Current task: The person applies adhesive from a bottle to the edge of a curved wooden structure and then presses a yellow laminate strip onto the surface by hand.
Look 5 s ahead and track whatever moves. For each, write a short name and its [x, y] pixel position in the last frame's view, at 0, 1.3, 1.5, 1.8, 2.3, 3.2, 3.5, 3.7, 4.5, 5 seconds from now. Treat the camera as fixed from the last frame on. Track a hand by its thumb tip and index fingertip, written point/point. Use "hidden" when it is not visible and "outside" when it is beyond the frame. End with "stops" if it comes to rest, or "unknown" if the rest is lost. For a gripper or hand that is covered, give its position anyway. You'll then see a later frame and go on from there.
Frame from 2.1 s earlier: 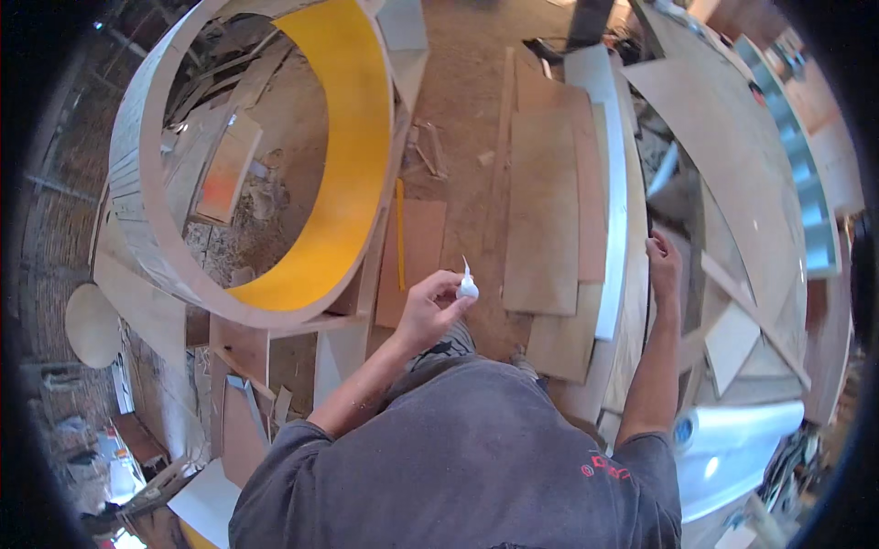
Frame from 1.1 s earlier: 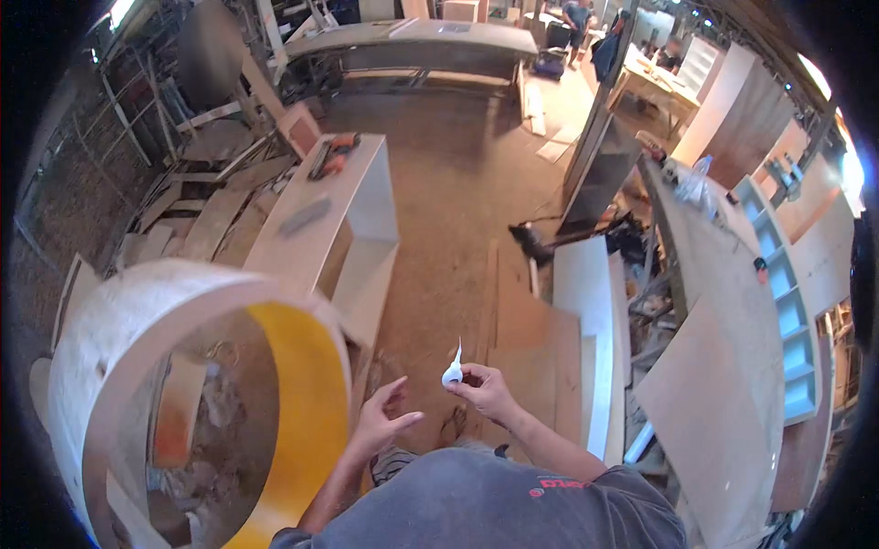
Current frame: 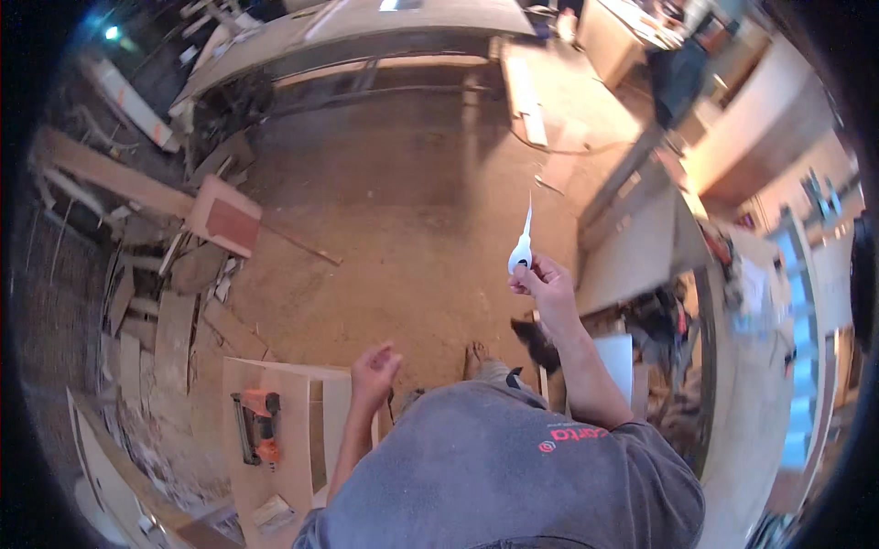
small white glue bottle with long nozzle: [521, 255] [195, 160] [176, 202] [162, 258] [126, 360] [175, 519] outside outside outside outside
left hand: [402, 360]/[392, 348] [256, 257]/[257, 271] [244, 274]/[246, 284] [192, 317]/[195, 328] [188, 403]/[194, 409] outside outside unknown
right hand: [520, 266]/[516, 262] [201, 160]/[200, 163] [180, 201]/[180, 204] [162, 255]/[164, 256] [126, 356]/[128, 361] [171, 513]/[174, 520] outside outside outside outside

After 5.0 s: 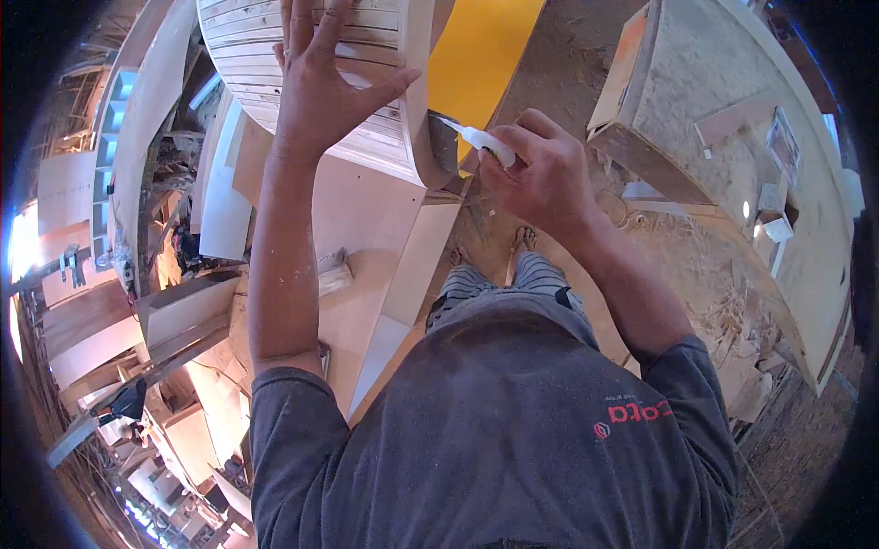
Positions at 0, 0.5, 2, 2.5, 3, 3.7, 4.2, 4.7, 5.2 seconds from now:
small white glue bottle with long nozzle: [488, 145] [488, 148] [483, 164] [472, 179] [469, 181] [465, 196] [464, 197] [466, 196] [472, 198]
left hand: [403, 72]/outside [402, 74]/outside [397, 74]/outside [397, 73]/outside [400, 71]/outside [387, 63]/outside [396, 59]/outside stops
right hand: [488, 155]/[492, 133] [488, 158]/[495, 148] [486, 179]/[492, 167] [479, 194]/[484, 185] [471, 193]/[470, 179] [467, 208]/[470, 197] [468, 207]/[469, 197] [466, 205]/[468, 194] [472, 206]/[474, 198]

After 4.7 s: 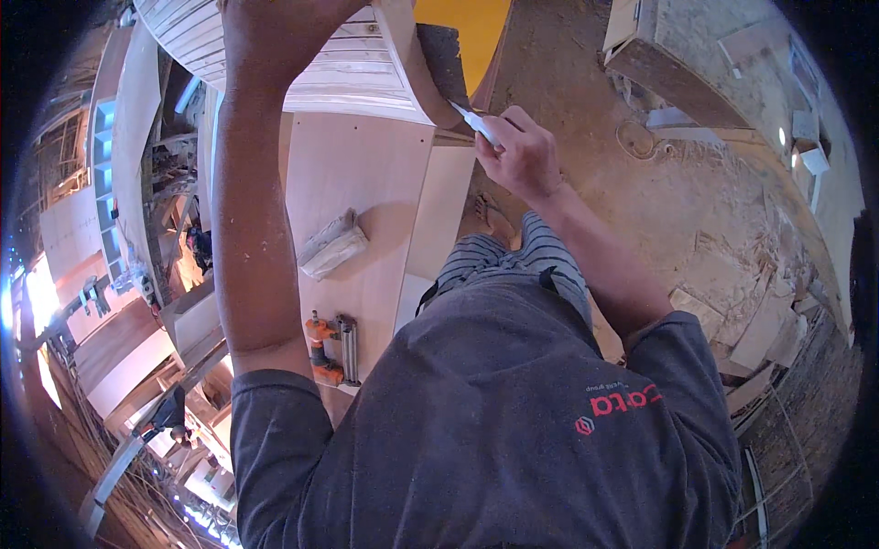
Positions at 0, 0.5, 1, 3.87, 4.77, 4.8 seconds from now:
small white glue bottle with long nozzle: [481, 126] [488, 128] [484, 135] [558, 219] [576, 184] [575, 185]
right hand: [482, 136]/[482, 124] [490, 138]/[490, 127] [487, 145]/[489, 134] [554, 225]/[557, 213] [574, 189]/[575, 180] [572, 190]/[573, 181]

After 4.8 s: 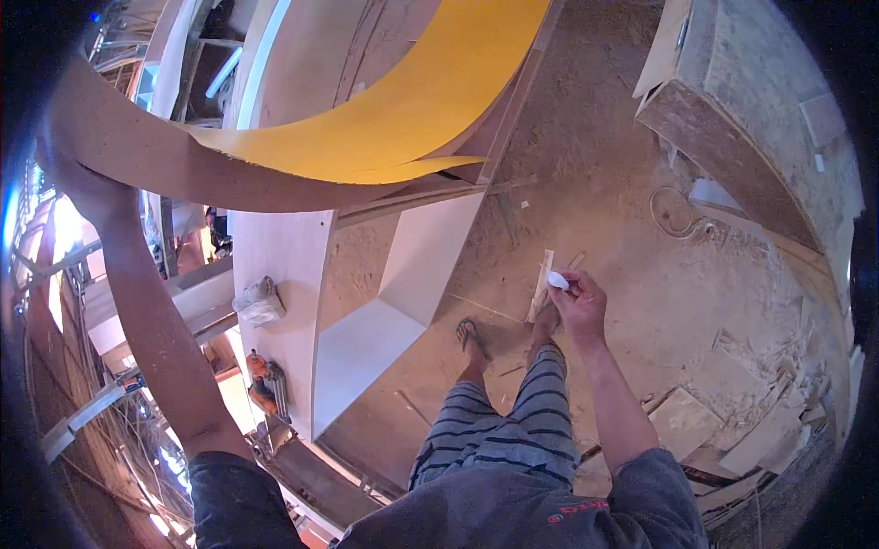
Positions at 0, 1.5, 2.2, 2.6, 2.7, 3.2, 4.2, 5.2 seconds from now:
small white glue bottle with long nozzle: [558, 280] [480, 255] [363, 239] [354, 222] [349, 221] [343, 221] [312, 217] [289, 221]
right hand: [552, 286]/[557, 275] [478, 276]/[484, 257] [368, 256]/[379, 241] [355, 237]/[366, 221] [352, 236]/[362, 218] [348, 237]/[354, 220] [317, 231]/[316, 213] [294, 239]/[297, 217]

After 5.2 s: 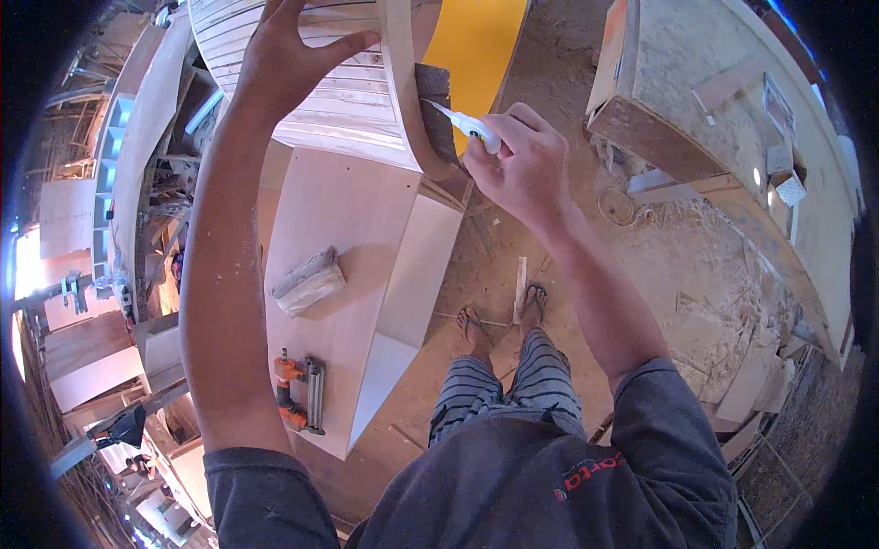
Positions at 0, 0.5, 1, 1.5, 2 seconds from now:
small white glue bottle with long nozzle: [477, 130] [478, 117] [489, 174] [470, 174] [511, 219]
right hand: [476, 142]/[483, 129] [479, 126]/[483, 109] [491, 184]/[495, 172] [475, 185]/[479, 177] [510, 233]/[510, 228]

